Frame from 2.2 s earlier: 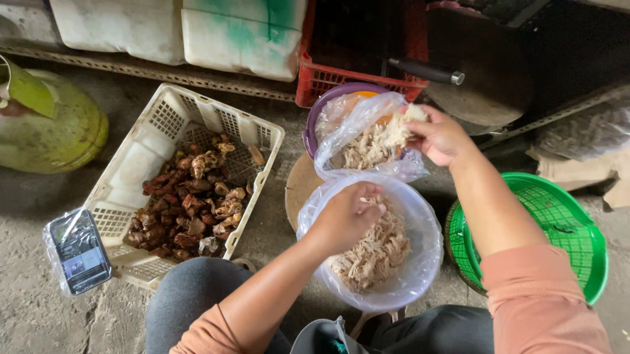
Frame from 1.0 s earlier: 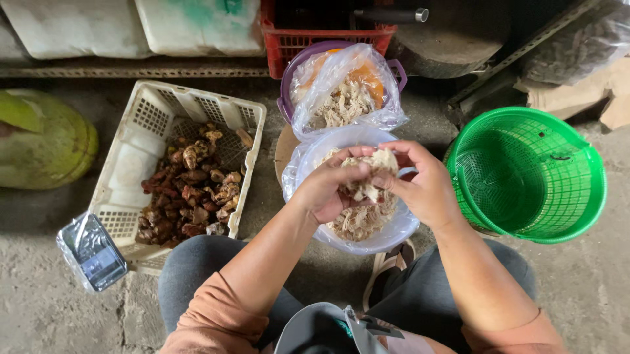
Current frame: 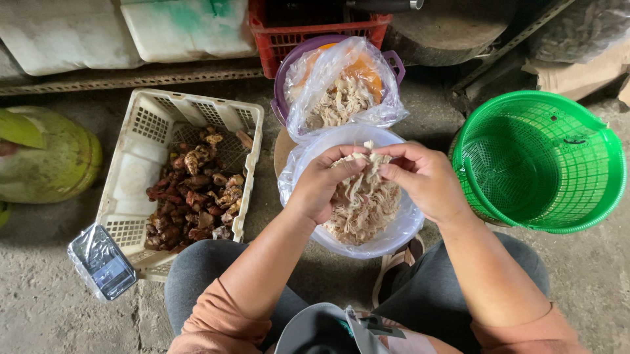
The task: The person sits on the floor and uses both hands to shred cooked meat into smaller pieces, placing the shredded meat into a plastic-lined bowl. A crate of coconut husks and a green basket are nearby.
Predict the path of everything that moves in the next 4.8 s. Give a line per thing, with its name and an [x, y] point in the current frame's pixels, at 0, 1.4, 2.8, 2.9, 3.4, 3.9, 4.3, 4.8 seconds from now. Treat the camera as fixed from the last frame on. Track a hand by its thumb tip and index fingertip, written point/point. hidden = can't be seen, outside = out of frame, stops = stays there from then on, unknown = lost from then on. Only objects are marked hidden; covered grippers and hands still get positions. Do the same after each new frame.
left hand: [359, 160]/[363, 155] [360, 164]/[364, 158] [374, 174]/[369, 169] [367, 170]/[367, 169] [363, 172]/[364, 166] [365, 164]/[361, 158] [362, 165]/[363, 161] [363, 170]/[362, 167]
right hand: [382, 170]/[377, 152] [387, 166]/[378, 155] [382, 170]/[380, 165] [383, 168]/[382, 164] [377, 177]/[376, 165] [403, 153]/[402, 145] [397, 161]/[397, 152] [377, 178]/[370, 151]

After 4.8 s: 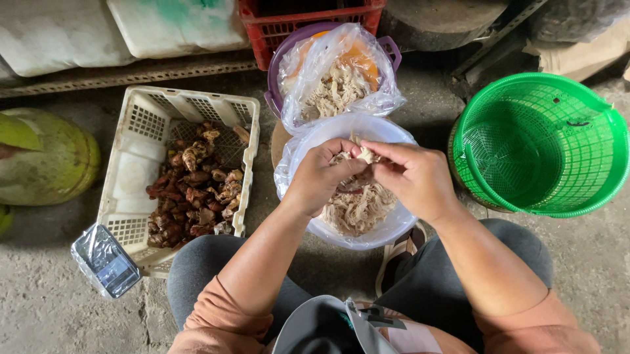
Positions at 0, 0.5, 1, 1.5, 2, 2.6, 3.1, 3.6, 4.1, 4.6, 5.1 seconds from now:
pale chunk of cooked meat: [358, 156] [361, 158] [362, 160] [366, 157] [365, 155] [365, 153] [362, 149] [362, 156] [360, 153] [353, 168] [354, 159]
left hand: [362, 161]/[360, 157] [364, 164]/[363, 156] [368, 168]/[367, 152] [360, 165]/[365, 156] [367, 158]/[367, 154] [357, 158]/[361, 152] [358, 156]/[362, 154] [365, 159]/[363, 152] [353, 161]/[355, 161] [344, 144]/[351, 140] [369, 170]/[364, 154]
right hand: [376, 168]/[368, 141] [382, 166]/[376, 152] [385, 163]/[381, 153] [376, 172]/[375, 150] [381, 163]/[374, 147] [373, 162]/[376, 149] [383, 152]/[387, 140] [377, 167]/[378, 153] [384, 158]/[382, 153] [364, 187]/[361, 142] [374, 165]/[372, 152]

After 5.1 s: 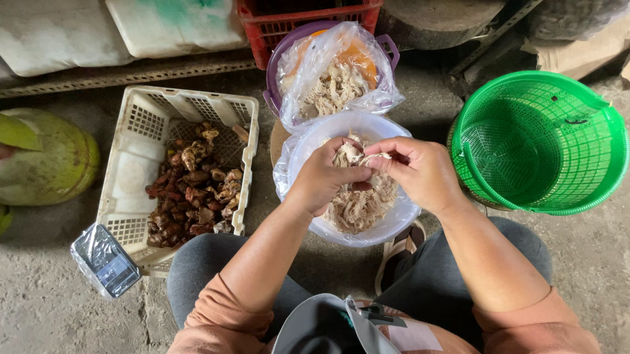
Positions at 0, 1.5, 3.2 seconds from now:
left hand: [368, 169]/[362, 153] [369, 171]/[368, 150] [265, 138]/[248, 110]
right hand: [373, 163]/[371, 151] [378, 168]/[371, 151] [224, 162]/[210, 151]

